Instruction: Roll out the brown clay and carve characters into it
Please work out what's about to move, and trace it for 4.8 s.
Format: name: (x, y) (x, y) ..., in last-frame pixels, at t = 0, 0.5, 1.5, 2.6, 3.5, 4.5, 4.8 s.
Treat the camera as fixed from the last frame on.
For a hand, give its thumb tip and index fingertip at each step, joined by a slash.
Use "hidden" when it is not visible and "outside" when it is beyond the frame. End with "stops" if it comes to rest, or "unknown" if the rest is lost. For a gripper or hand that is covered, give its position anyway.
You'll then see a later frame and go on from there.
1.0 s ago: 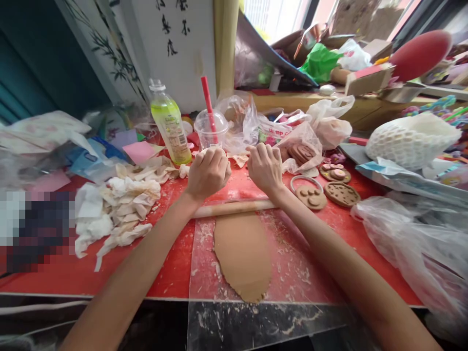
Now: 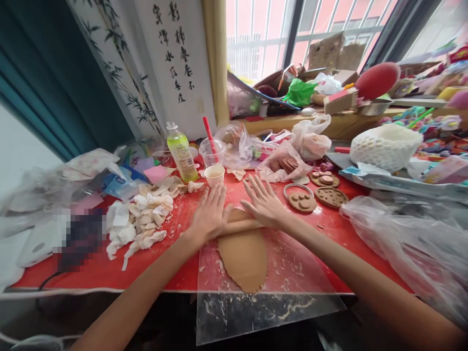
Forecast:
wooden rolling pin: (235, 226) (230, 236) (234, 249) (236, 228) (241, 254) (241, 266) (239, 240)
left hand: (230, 205)/(226, 187) (233, 221)/(224, 201) (235, 262)/(226, 230) (229, 227)/(225, 205) (238, 242)/(233, 215) (244, 275)/(238, 238) (232, 220)/(224, 197)
right hand: (241, 203)/(244, 181) (246, 219)/(247, 194) (258, 265)/(255, 222) (246, 223)/(250, 200) (251, 236)/(253, 208) (267, 287)/(260, 236) (257, 213)/(261, 189)

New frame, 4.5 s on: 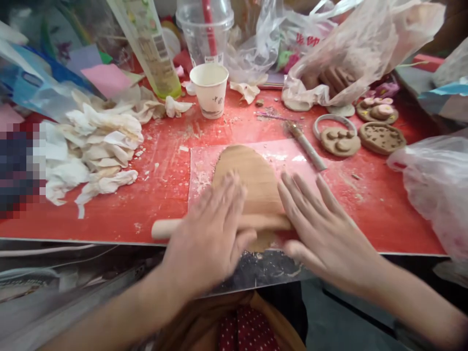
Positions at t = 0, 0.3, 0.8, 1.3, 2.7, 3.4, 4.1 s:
wooden rolling pin: (245, 224) (243, 191) (243, 178) (244, 166) (242, 209) (238, 181) (242, 217)
left hand: (248, 234)/(242, 189) (236, 162)/(223, 124) (234, 144)/(219, 106) (228, 110)/(222, 71) (236, 258)/(237, 210) (224, 186)/(225, 152) (194, 227)/(195, 202)
right hand: (279, 251)/(276, 188) (278, 153)/(287, 114) (269, 128)/(282, 87) (264, 93)/(274, 57) (271, 242)/(262, 183) (249, 167)/(252, 132) (335, 228)/(308, 180)

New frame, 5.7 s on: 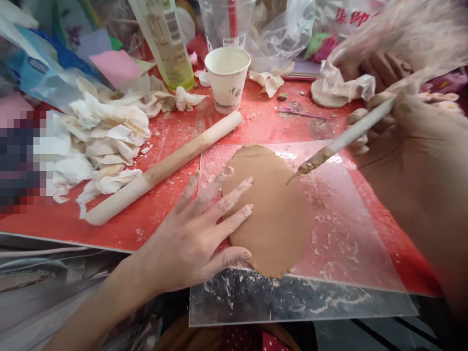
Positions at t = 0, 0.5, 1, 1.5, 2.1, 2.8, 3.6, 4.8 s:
gray-handled carving knife: (347, 137) (318, 150) (342, 143) (308, 166) (305, 168) (313, 167) (314, 164) (298, 179)
left hand: (243, 249)/(249, 209) (263, 188)/(258, 180) (238, 179)/(239, 182) (223, 182)/(236, 175) (226, 183)/(234, 179) (224, 183)/(234, 178) (225, 184)/(232, 177) (219, 177)/(222, 177)
right hand: (390, 91)/(384, 105) (350, 114)/(340, 131) (323, 136)/(318, 161) (284, 165)/(293, 188) (279, 168)/(290, 192) (287, 169)/(290, 176) (287, 167)/(289, 176) (271, 186)/(274, 190)

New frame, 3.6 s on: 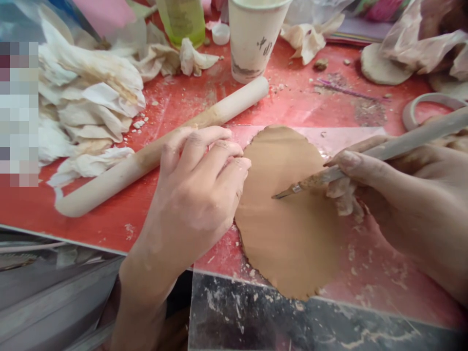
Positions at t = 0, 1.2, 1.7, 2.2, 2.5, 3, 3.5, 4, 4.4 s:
gray-handled carving knife: (373, 156) (354, 177) (381, 158) (410, 138) outside hidden (395, 109) (390, 146) (369, 157)
left hand: (241, 175)/(251, 167) (235, 165)/(237, 165) (235, 167)/(238, 167) (212, 177)/(233, 156) (193, 258)/(212, 226) (218, 325)/(210, 243) (201, 285)/(205, 225) (208, 172)/(220, 164) (208, 181)/(215, 179)
right hand: (335, 159)/(328, 171) (315, 184)/(312, 189) unknown

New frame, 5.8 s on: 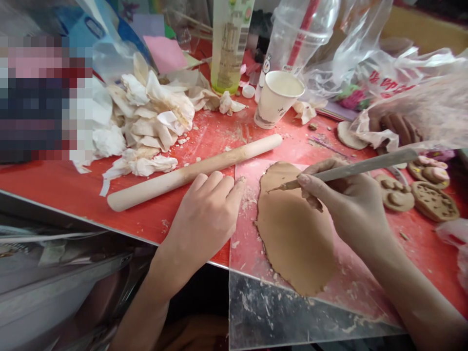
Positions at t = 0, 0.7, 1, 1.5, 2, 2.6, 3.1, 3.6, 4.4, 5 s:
gray-handled carving knife: (344, 172) (339, 171) (337, 170) (375, 170) (365, 198) (355, 228) (358, 221) (361, 210) (372, 171) (377, 173)

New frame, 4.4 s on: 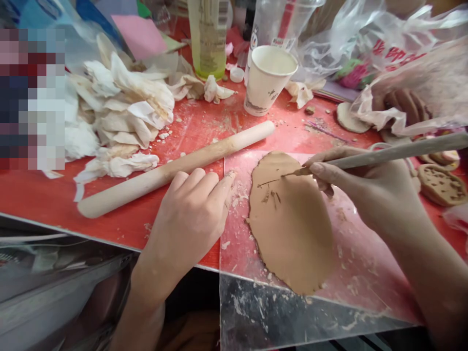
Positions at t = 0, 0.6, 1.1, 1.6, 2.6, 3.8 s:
gray-handled carving knife: (374, 157) (381, 159) (382, 180) (378, 198) (374, 186) (388, 229)
right hand: (310, 165)/(308, 170) (312, 166)/(322, 178) (320, 174)/(332, 188) (312, 198)/(314, 196) (310, 181)/(329, 198) (334, 221)/(334, 211)

